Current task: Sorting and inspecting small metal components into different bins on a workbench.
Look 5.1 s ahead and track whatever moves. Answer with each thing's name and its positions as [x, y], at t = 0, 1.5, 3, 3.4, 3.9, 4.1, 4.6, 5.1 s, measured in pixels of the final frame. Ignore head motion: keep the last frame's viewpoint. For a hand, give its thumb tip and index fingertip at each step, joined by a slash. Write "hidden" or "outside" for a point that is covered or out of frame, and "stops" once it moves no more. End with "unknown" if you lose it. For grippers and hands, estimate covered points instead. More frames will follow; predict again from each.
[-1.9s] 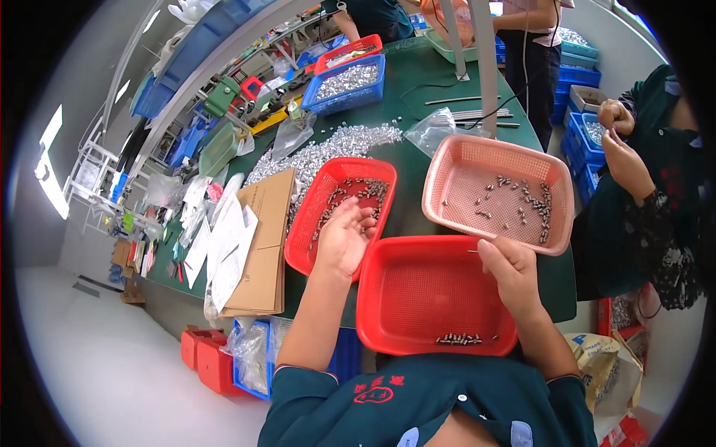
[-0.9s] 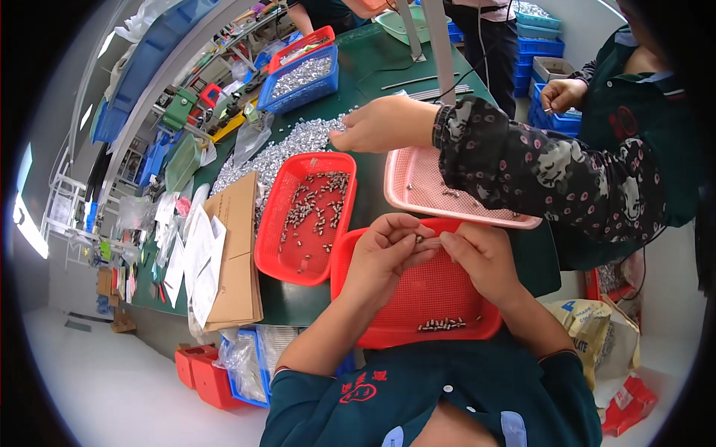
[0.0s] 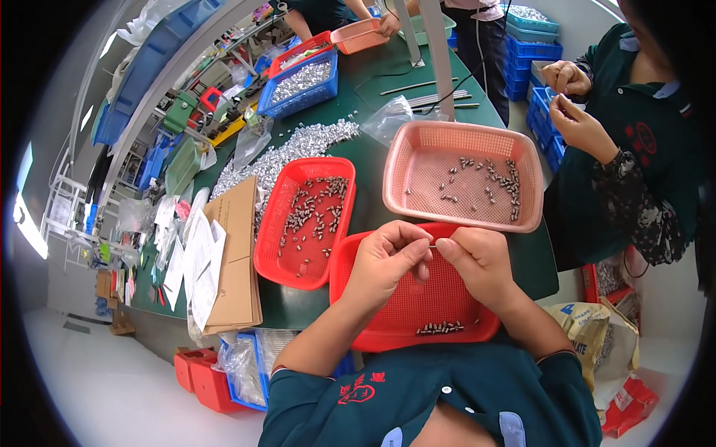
red perforated plastic basket: [418, 293] [413, 285] [340, 363] [368, 362] [340, 284] [284, 253] [231, 252] [236, 239]
thin metal gauge pin: [433, 247] [491, 275] hidden hidden [484, 242] [379, 238] [261, 234] [423, 247]
handful of small metal parts: [440, 329] [440, 329] [348, 355] [385, 318] [405, 296] [414, 300] [419, 308] [397, 272]
left hand: [423, 243]/[426, 235] [407, 315]/[396, 312] [386, 296]/[416, 292] [366, 268]/[390, 254] [403, 278]/[410, 278] [411, 282]/[418, 283] [417, 294]/[423, 294] [389, 251]/[398, 252]
right hand: [441, 245]/[452, 256] [501, 275]/[504, 276] [473, 359]/[492, 349] [508, 374]/[514, 388] [487, 247]/[499, 254] [367, 198]/[381, 208] [267, 229]/[275, 238] [433, 250]/[432, 251]

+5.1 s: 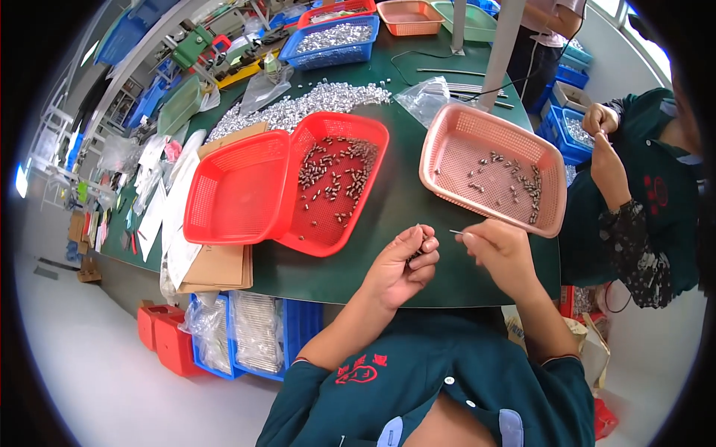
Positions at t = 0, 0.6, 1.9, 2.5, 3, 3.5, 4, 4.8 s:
thin metal gauge pin: [456, 232] [461, 229] [468, 234] [451, 225] [447, 235] [451, 237] [452, 243] [445, 218]
handful of small metal parts: [418, 253] [433, 245] [349, 212] [420, 244] [428, 254] [425, 258] [291, 211] [408, 231]
left hand: [418, 230]/[428, 233] [442, 219]/[451, 224] [341, 184]/[367, 192] [428, 215]/[436, 221] [437, 221]/[442, 230] [441, 225]/[437, 250] [277, 175]/[296, 186] [415, 201]/[429, 203]
right hand: [467, 237]/[465, 238] [472, 230]/[479, 248] [476, 220]/[489, 242] [464, 223]/[468, 239] [458, 231]/[466, 243] [460, 234]/[468, 249] [464, 237]/[468, 257] [456, 214]/[460, 231]

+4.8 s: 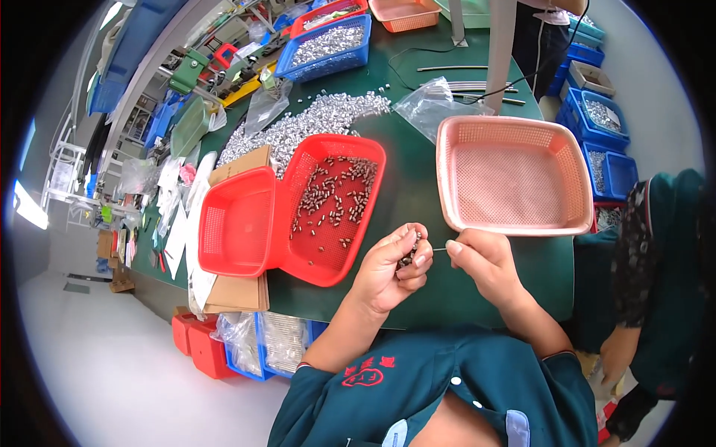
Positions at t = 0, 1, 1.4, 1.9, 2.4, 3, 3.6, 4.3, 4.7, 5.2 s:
thin metal gauge pin: [440, 249] [441, 225] [440, 226] [439, 228] [433, 236] [426, 246] [420, 254] hidden hidden [520, 313]
handful of small metal parts: [407, 257] [370, 235] [357, 227] [401, 245] [413, 259] hidden hidden [347, 268] [345, 272] [344, 277]
left hand: [409, 231]/[424, 233] [430, 217]/[436, 231] [348, 199]/[371, 216] [399, 216]/[419, 217] [414, 224]/[420, 235] [418, 242]/[422, 255] [412, 253]/[416, 272] [350, 245]/[355, 259] [343, 244]/[346, 263] [340, 249]/[347, 267]
right hand: [451, 246]/[456, 262] [451, 222]/[460, 231] [483, 211]/[488, 235] [450, 225]/[458, 242] unknown

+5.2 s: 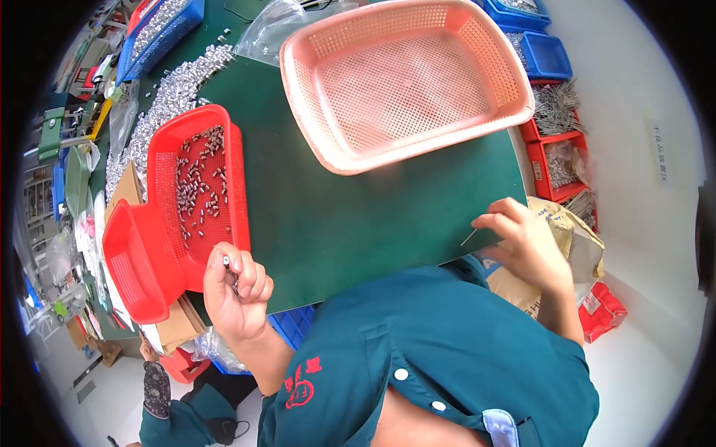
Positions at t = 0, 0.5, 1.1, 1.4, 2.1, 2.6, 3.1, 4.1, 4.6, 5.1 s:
thin metal gauge pin: [468, 237] hidden hidden hidden [298, 235] [299, 246] [296, 246] [236, 228] [239, 236] [263, 227]
handful of small metal parts: [234, 282] [244, 286] [208, 227] [268, 251] [283, 276] [273, 254] [267, 254] [221, 247] [248, 256] [257, 257]
left hand: [215, 252]/[233, 268] [225, 257]/[243, 273] [181, 210]/[207, 202] [251, 227]/[268, 217] [277, 236]/[281, 235] [280, 239]/[283, 239] [284, 241]/[282, 238] [202, 231]/[217, 213] [220, 225]/[239, 228] [236, 235]/[253, 230]
right hand: [490, 251]/[484, 223] [484, 257]/[474, 249] [439, 234]/[442, 228] [389, 252]/[392, 242] [319, 236]/[320, 230] [318, 244]/[319, 239] [315, 240]/[317, 235] [247, 223]/[255, 215] [251, 232]/[254, 226] [277, 223]/[281, 218]

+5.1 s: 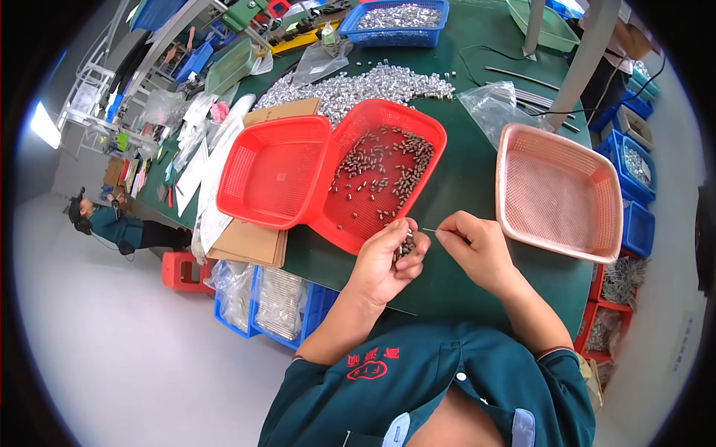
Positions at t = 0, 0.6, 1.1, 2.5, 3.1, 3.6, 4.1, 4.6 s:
thin metal gauge pin: [430, 230] [426, 240] [424, 242] [491, 233] [475, 235] [478, 239] [472, 242] [484, 238]
handful of small metal parts: [404, 247] [406, 259] hidden [457, 239] [432, 229] [411, 221] [392, 214] [447, 252]
left hand: [401, 221]/[418, 228] [404, 223]/[418, 230] [410, 230]/[421, 235] [469, 205]/[475, 221] [463, 217]/[468, 225] [458, 218]/[458, 222] [385, 180]/[404, 186] [455, 223]/[466, 227]
right hand: [443, 235]/[446, 233] [438, 245]/[442, 244] [435, 247]/[440, 245] [506, 242]/[507, 241] [487, 246]/[490, 245] [496, 242]/[497, 242] [488, 248]/[490, 248] [498, 244]/[501, 245]

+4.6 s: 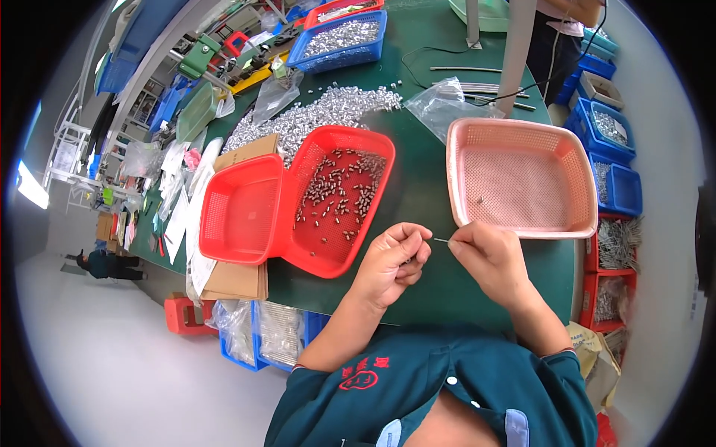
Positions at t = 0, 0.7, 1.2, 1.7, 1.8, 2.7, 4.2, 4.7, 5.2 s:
thin metal gauge pin: [441, 240] [450, 248] [455, 249] [534, 222] [537, 215] [485, 230] [500, 222] [491, 226] [482, 230]
handful of small metal parts: [409, 260] [422, 261] [431, 262] [440, 254] [442, 253] [458, 239] hidden hidden [383, 213]
left hand: [412, 231]/[425, 232] [435, 237]/[437, 241] [444, 236]/[445, 240] [490, 203]/[488, 202] [488, 186]/[487, 190] [461, 202]/[473, 216] [495, 210]/[488, 225] [469, 200]/[465, 218] [375, 186]/[403, 189]
right hand: [456, 243]/[460, 244] [465, 253]/[470, 252] [464, 253]/[468, 253] [532, 226]/[534, 231] [543, 223]/[545, 228] [496, 233]/[499, 234] [508, 231]/[514, 236] [513, 226]/[518, 229] [496, 236]/[500, 238]

